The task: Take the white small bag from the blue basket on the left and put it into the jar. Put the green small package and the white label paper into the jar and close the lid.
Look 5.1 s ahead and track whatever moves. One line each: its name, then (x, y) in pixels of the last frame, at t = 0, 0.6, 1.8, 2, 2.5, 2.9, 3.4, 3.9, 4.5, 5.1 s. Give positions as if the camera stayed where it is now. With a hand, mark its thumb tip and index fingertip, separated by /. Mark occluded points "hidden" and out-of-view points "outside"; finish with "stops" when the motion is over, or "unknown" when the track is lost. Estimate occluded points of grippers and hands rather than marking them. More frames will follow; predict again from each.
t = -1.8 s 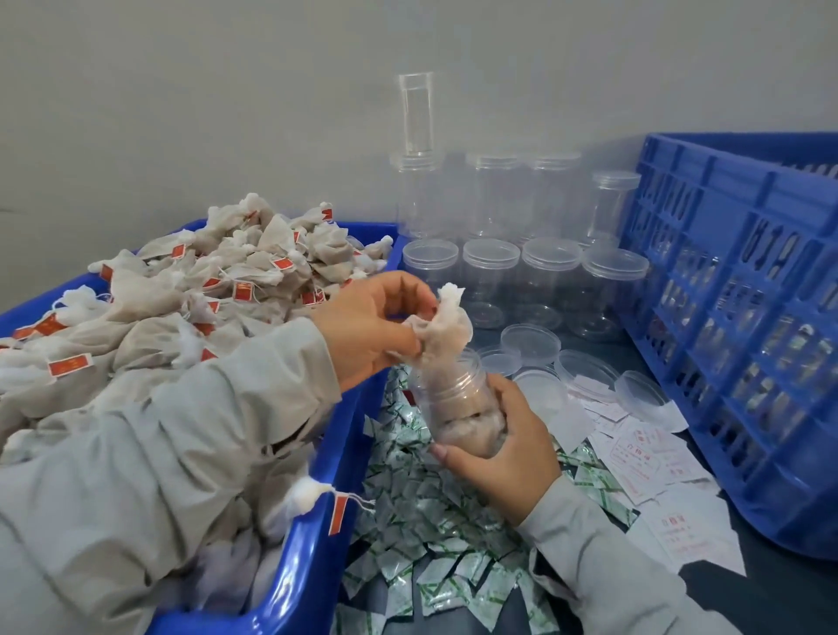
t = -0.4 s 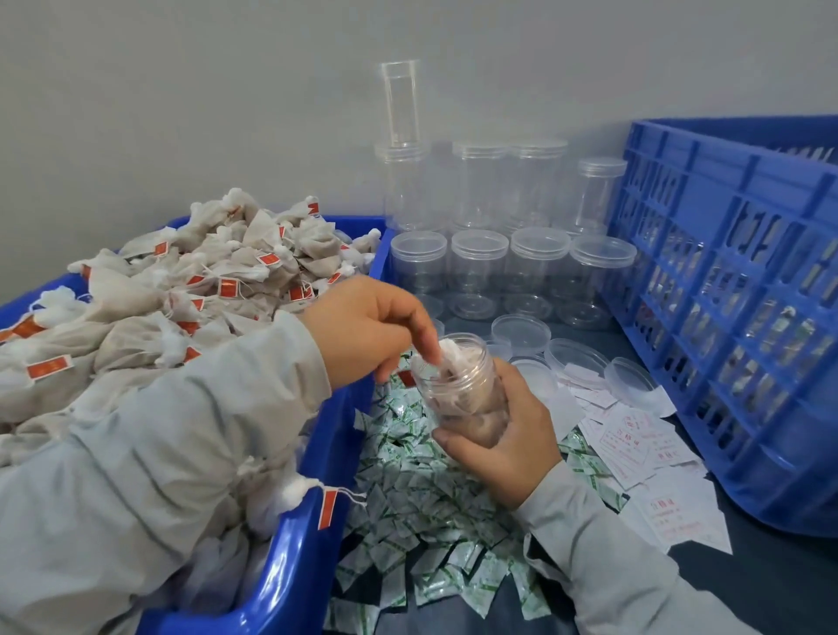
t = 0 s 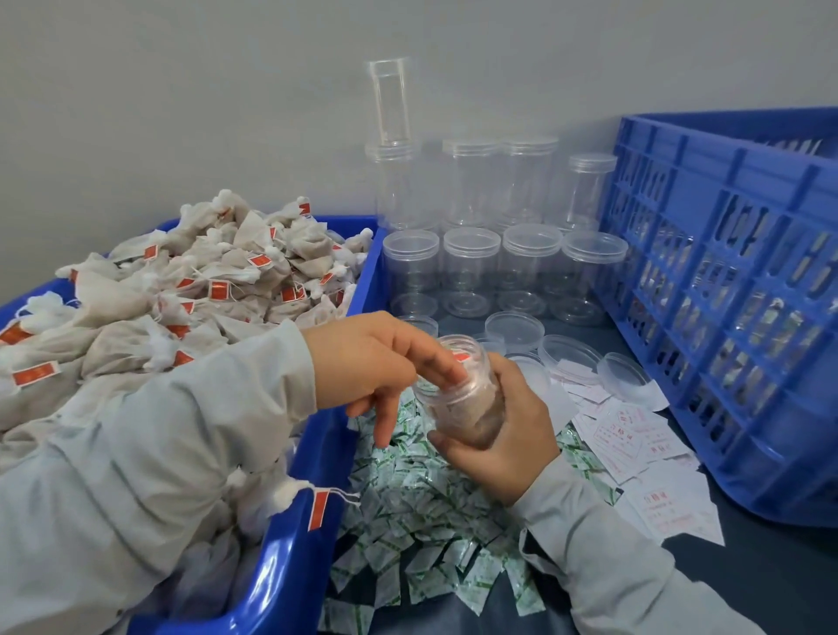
clear plastic jar: (463, 393) (440, 371) (416, 373) (415, 382) (432, 407) (443, 407) (454, 407) (439, 403) stops
small white bag with red tag: (463, 373) (439, 341) (420, 351) (421, 358) (439, 381) (460, 387) (471, 392) (444, 379) stops
small green and white packet: hidden hidden hidden (485, 362) (463, 377) (497, 372) (472, 412) hidden hidden hidden
white label paper: hidden hidden hidden hidden hidden hidden hidden hidden (641, 416) (475, 326)
left hand: (392, 391)/(464, 391) (422, 355)/(433, 350) (399, 359)/(410, 345) (403, 369)/(415, 358) (420, 388)/(440, 383) (439, 394)/(462, 389) (448, 398)/(474, 395) (415, 391)/(431, 384) (428, 410)/(432, 398) (429, 401)/(434, 385)
right hand: (429, 436)/(457, 355) (479, 359)/(461, 350) (448, 411)/(453, 411) (483, 365)/(471, 347) (480, 369)/(467, 356) (490, 376)/(506, 360) (467, 401)/(476, 369) (597, 360)/(586, 353) (617, 411)/(611, 415) (482, 332)/(484, 319)

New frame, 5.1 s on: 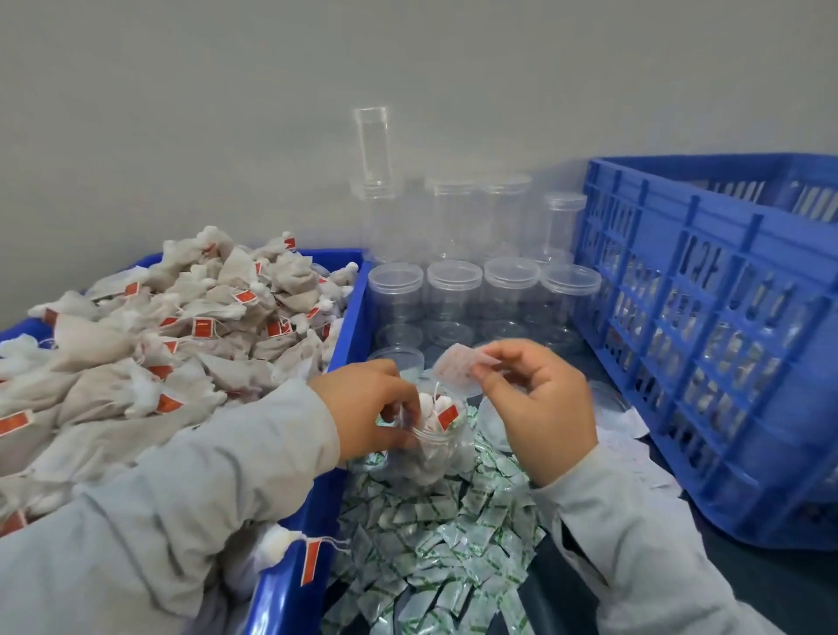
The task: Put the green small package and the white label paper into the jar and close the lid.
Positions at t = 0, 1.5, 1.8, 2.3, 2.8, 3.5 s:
clear plastic jar: (429, 437) (418, 440) (421, 440) (422, 437) (429, 434) (454, 362)
small white bag with red tag: (436, 412) hidden hidden hidden hidden (446, 345)
white label paper: (462, 364) (426, 415) (439, 412) (431, 414) (440, 410) (458, 338)
left hand: (419, 438)/(422, 421) (415, 437)/(421, 425) (415, 436)/(420, 423) (415, 437)/(419, 424) (426, 442)/(422, 422) (427, 366)/(445, 319)
right hand: (469, 368)/(471, 358) (417, 413)/(421, 415) (428, 405)/(424, 379) (440, 408)/(428, 402) (442, 408)/(436, 373) (425, 400)/(474, 315)

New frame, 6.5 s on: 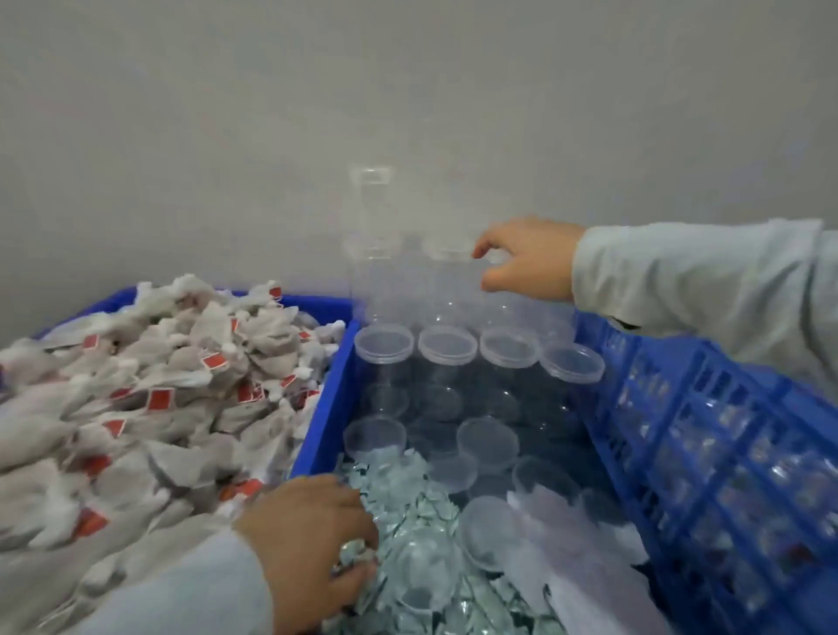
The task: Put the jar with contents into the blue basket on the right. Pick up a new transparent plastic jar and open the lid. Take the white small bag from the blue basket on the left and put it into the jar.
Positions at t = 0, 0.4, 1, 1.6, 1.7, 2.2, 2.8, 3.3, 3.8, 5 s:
clear plastic jar: (373, 207) (367, 209) (358, 195) (466, 504) (440, 519) (407, 553) (439, 536) (441, 547) (477, 499) (396, 569)
clear plastic jar lid: (372, 174) (361, 178) (346, 163) (468, 471) (429, 488) (379, 540) (404, 553) (406, 567) (368, 503) (339, 504)
left hand: (388, 597)/(387, 572) (376, 555)/(388, 519) (372, 535)/(377, 509) (392, 518)/(380, 473) (419, 538)/(408, 445) (420, 563)/(389, 492) (409, 613)/(451, 516) (404, 610)/(457, 502) (404, 540)/(350, 506) (243, 500)/(272, 440)
right hand: (473, 277)/(465, 250) (339, 225)/(376, 179) (317, 210)/(370, 181) (420, 526)/(464, 478) (392, 569)/(438, 489) (367, 605)/(408, 504) (412, 580)/(453, 495) (411, 576)/(448, 504) (461, 547)/(505, 477) outside/(389, 549)

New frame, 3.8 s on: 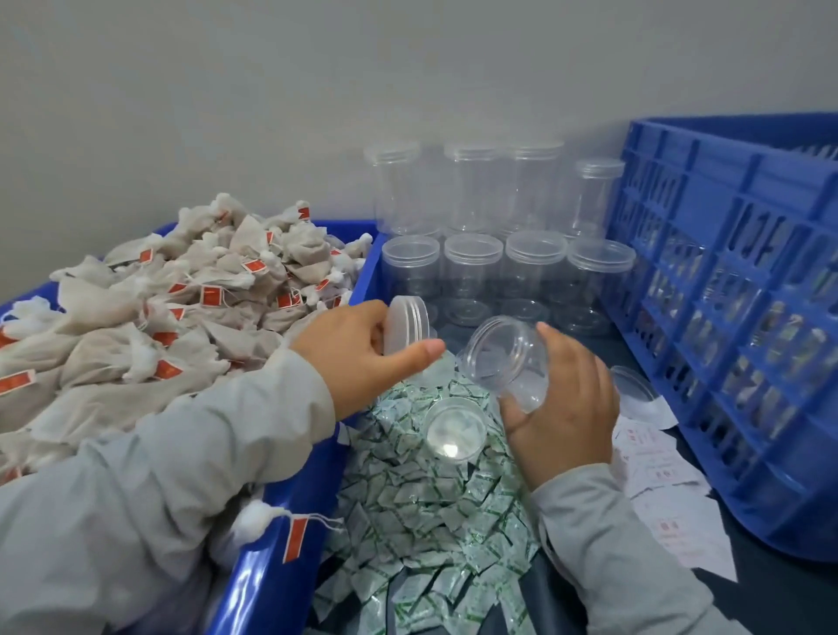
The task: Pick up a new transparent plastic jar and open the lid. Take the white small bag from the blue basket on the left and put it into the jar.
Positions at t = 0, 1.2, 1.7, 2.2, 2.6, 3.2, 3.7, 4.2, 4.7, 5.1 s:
clear plastic jar: (511, 363) (419, 407) (418, 403) (402, 418) (409, 412) (423, 402) (437, 392) (430, 402) (413, 408) (420, 415)
clear plastic jar lid: (409, 330) (379, 359) stops
small white bag with red tag: hidden hidden (303, 314) (374, 303) (390, 382) (423, 391) (451, 395) (441, 408) (425, 419) (428, 427)
small white bag with red tag: hidden hidden hidden hidden hidden hidden hidden (265, 326) (343, 298) (393, 364)
left hand: (443, 351)/(393, 347) (297, 371)/(318, 327) (301, 290)/(288, 299) (367, 275)/(368, 268) (375, 360)/(404, 376) (343, 325)/(346, 294) (285, 350)/(265, 319) (252, 305)/(249, 302) (315, 266)/(333, 266) (390, 342)/(386, 340)
right hand: (498, 401)/(538, 331) (381, 464)/(430, 388) (380, 450)/(426, 392) (379, 467)/(415, 399) (386, 461)/(427, 395) (399, 447)/(452, 373) (407, 436)/(462, 366) (406, 441)/(454, 372) (390, 455)/(436, 380) (385, 459)/(434, 381)

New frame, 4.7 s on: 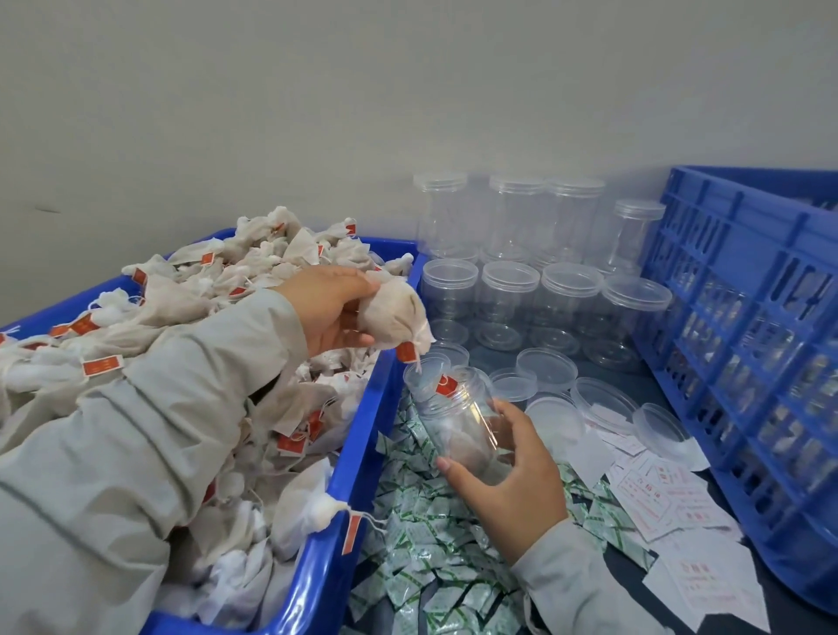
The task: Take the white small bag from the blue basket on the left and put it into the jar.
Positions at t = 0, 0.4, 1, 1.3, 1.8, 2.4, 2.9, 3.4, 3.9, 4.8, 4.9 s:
clear plastic jar: (463, 424) (471, 432) (481, 414) (488, 418) (477, 422) (474, 424) (473, 424) (471, 425) (468, 428) (477, 430) (478, 431)
small white bag with red tag: (465, 436) (468, 445) (479, 412) (484, 411) (475, 416) (471, 418) (471, 419) (469, 420) (466, 424) (480, 444) (480, 445)
small white bag with red tag: (394, 314) (439, 381) (494, 435) (498, 443) (489, 445) (486, 447) (485, 446) (483, 447) (481, 449) (493, 455) (493, 456)
small white bag with red tag: hidden hidden hidden hidden hidden hidden (312, 380) (307, 375) (412, 339) (463, 396) (464, 400)
left hand: (373, 283)/(388, 284) (437, 360)/(436, 357) (472, 290)/(469, 355) (355, 287)/(357, 308) (331, 365)/(355, 365) (359, 342)/(346, 361) (311, 352)/(329, 346) (328, 347)/(317, 347) (401, 290)/(415, 290) (450, 363)/(467, 365) (457, 366)/(468, 374)
right hand: (430, 467)/(477, 400) (425, 471)/(476, 401) (442, 459)/(492, 391) (444, 462)/(499, 410) (439, 466)/(490, 415) (435, 471)/(485, 416) stops

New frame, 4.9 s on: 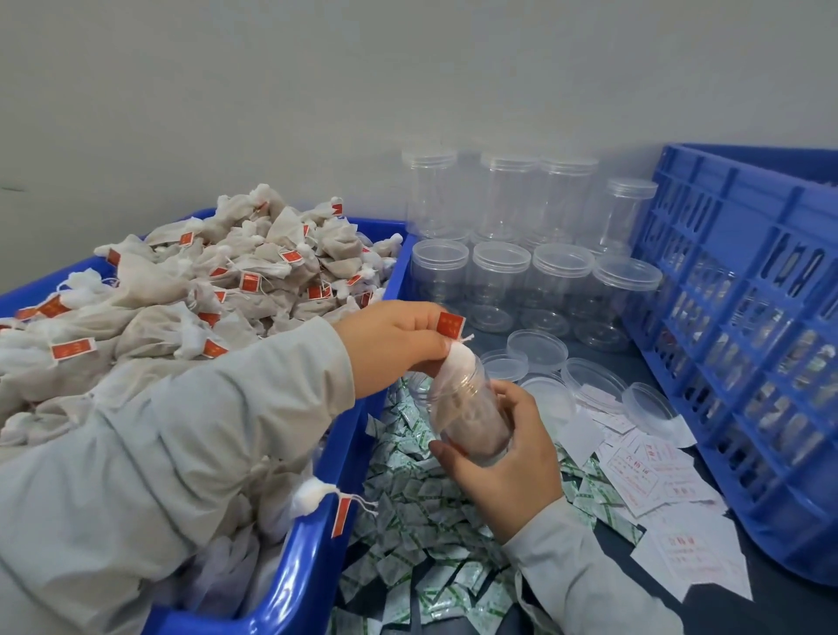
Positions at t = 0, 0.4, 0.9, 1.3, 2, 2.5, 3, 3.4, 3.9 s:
clear plastic jar: (469, 411) (469, 417) (486, 427) (479, 405) (475, 406) (470, 408) (462, 416) (470, 418) (479, 408)
small white bag with red tag: (471, 426) (470, 434) (474, 430) (477, 426) (474, 431) (470, 434) (463, 441) (470, 444) hidden
small white bag with red tag: (454, 380) (455, 392) (481, 420) (484, 399) (480, 404) (475, 407) (468, 421) (474, 425) (486, 424)
small white bag with red tag: hidden hidden hidden hidden hidden (347, 282) (449, 361) (475, 370) (480, 387)
left hand: (447, 346)/(458, 354) (453, 395)/(485, 357) (488, 455)/(526, 403) (328, 265)/(355, 269) (338, 343)/(344, 338) (327, 287)/(342, 270) (436, 370)/(448, 349) (469, 379)/(466, 358) (502, 448)/(473, 422)
right hand: (423, 449)/(472, 396) (422, 449)/(473, 382) (475, 401)/(494, 375) (431, 446)/(486, 383) (427, 446)/(477, 384) (424, 451)/(471, 387) (418, 457)/(463, 387) (423, 449)/(471, 378) (438, 446)/(489, 374)

